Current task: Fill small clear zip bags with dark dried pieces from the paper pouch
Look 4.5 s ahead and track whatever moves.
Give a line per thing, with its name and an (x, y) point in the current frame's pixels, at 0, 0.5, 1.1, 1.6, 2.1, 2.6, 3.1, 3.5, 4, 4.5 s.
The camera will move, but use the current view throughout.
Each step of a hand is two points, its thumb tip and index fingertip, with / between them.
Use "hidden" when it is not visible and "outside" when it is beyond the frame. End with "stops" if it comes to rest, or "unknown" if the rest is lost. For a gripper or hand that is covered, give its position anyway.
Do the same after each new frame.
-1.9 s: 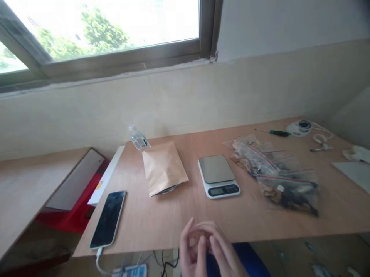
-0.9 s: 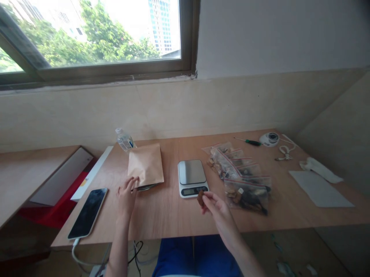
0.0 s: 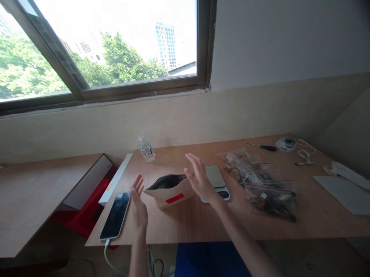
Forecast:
brown paper pouch with red label: (171, 192) (171, 169) (176, 171) stops
small clear zip bag: (272, 201) (272, 201) (269, 199) (268, 201) (201, 202) (197, 200) (197, 203) (194, 202) (193, 211) (200, 194)
left hand: (131, 190)/(140, 175) (158, 170)/(158, 165) (168, 184)/(159, 183) (212, 228)/(217, 232) (208, 218)/(211, 215) (201, 209)/(203, 210) (197, 203)/(199, 207) (195, 203)/(199, 206) (192, 207)/(199, 211) (192, 210)/(199, 220)
right hand: (186, 171)/(185, 156) (187, 152)/(179, 149) (279, 191)/(275, 188) (272, 196)/(274, 199) (208, 201)/(204, 204) (199, 196)/(199, 204) (198, 195)/(198, 197) (196, 199)/(197, 202) (196, 209)/(196, 211) (206, 178)/(206, 180)

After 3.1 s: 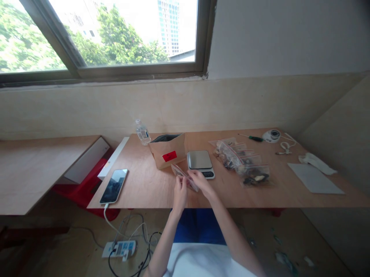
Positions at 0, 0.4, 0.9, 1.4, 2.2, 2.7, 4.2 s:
small clear zip bag: (184, 178) (182, 176) (180, 182) (188, 169) (168, 170) (170, 170) (171, 172)
left hand: (185, 177)/(186, 181) (182, 176)/(186, 180) (180, 179)/(185, 183) (179, 181)/(185, 189) (178, 174)/(173, 168) stops
right hand: (186, 171)/(186, 174) (183, 173)/(184, 176) (182, 180)/(183, 182) (194, 157)/(194, 159) (177, 167)/(168, 165) (176, 174)/(163, 174) (174, 176)/(163, 176)

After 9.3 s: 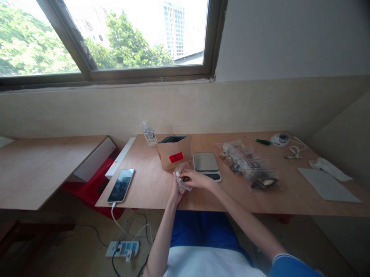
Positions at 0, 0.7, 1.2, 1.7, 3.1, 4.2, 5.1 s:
small clear zip bag: (182, 178) (183, 176) (183, 176) (182, 176) (183, 171) (180, 177) (185, 177)
clump of dark dried pieces: (185, 179) (180, 138) (176, 142) hidden hidden hidden hidden
left hand: (176, 172)/(186, 176) (175, 172)/(183, 166) (174, 173)/(183, 168) (175, 174)/(183, 169) (179, 178)/(179, 177) (172, 181)/(172, 181) (178, 182)/(177, 180)
right hand: (183, 184)/(178, 180) (178, 143)/(176, 139) (171, 143)/(168, 139) (176, 144)/(170, 139) (184, 178)/(180, 171) (185, 137)/(187, 133) (186, 167)/(194, 162)

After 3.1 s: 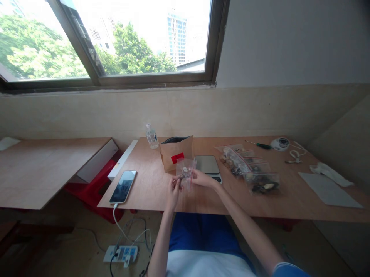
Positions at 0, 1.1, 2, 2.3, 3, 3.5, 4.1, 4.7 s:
small clear zip bag: (185, 172) (181, 179) (187, 179) (190, 179) (187, 188) (184, 186) (182, 179) (177, 184)
small clear zip bag: (264, 182) (264, 182) (264, 182) (264, 182) (264, 182) (260, 179) (275, 190) (191, 172)
left hand: (181, 179)/(181, 179) (174, 183)/(173, 183) (179, 184)/(178, 182) (180, 184)/(180, 181) (181, 169)/(179, 177) (179, 182)/(176, 175) (190, 186)/(188, 177) (197, 178)/(201, 180)
right hand: (186, 180)/(182, 173) (187, 139)/(189, 136) (187, 169)/(195, 165) (196, 171)/(195, 172) (192, 179)/(190, 180) (259, 169)/(254, 167) (278, 184)/(280, 187) (201, 177)/(198, 181)

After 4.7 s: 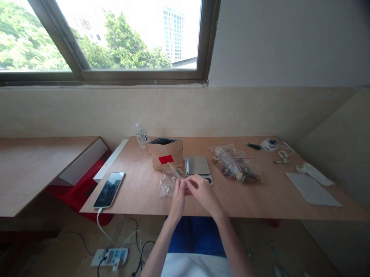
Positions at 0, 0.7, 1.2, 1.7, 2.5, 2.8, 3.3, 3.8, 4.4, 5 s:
small clear zip bag: (178, 175) (168, 178) (167, 178) (180, 169) (173, 175) (171, 175) stops
pale and brown dried pieces: hidden hidden hidden hidden hidden hidden hidden (178, 175) (177, 150) (163, 142)
left hand: (185, 181)/(189, 183) (173, 179)/(178, 181) (178, 180)/(182, 184) (181, 188)/(180, 179) (178, 184)/(166, 171) (176, 184)/(174, 177) (174, 181)/(173, 176) (175, 182)/(176, 180) (169, 180)/(170, 177) (169, 180)/(170, 178)
right hand: (188, 180)/(185, 185) (176, 182)/(175, 182) (182, 172)/(181, 176) (191, 162)/(190, 164) (174, 173)/(168, 169) (170, 178)/(166, 168) (175, 174)/(175, 171) (174, 180)/(169, 175) (176, 151)/(173, 147) (164, 141)/(158, 140)

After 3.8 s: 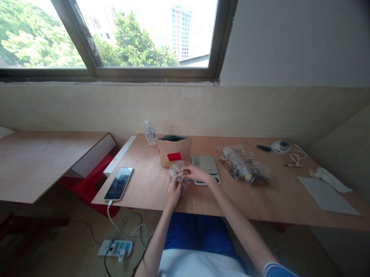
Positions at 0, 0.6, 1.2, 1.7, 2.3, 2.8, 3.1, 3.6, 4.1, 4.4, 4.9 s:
pale and brown dried pieces: (186, 172) (186, 148) (174, 139) hidden hidden hidden hidden hidden hidden hidden hidden
clump of dark dried pieces: hidden hidden hidden hidden hidden (186, 174) (186, 172) (186, 169) (188, 167) (189, 147) (175, 134)
left hand: (183, 179)/(183, 177) (177, 177)/(178, 174) (177, 177)/(178, 175) (178, 177)/(177, 174) (183, 181)/(178, 172) (181, 180)/(179, 173) (183, 181)/(181, 175) stops
right hand: (182, 177)/(177, 173) (186, 148)/(183, 145) (174, 138)/(169, 137) (174, 144)/(168, 141) (183, 168)/(178, 168) (182, 182)/(176, 172) (181, 174)/(177, 171) (180, 173)/(179, 171) (185, 167)/(184, 163) (187, 146)/(185, 141) (178, 137)/(170, 135)

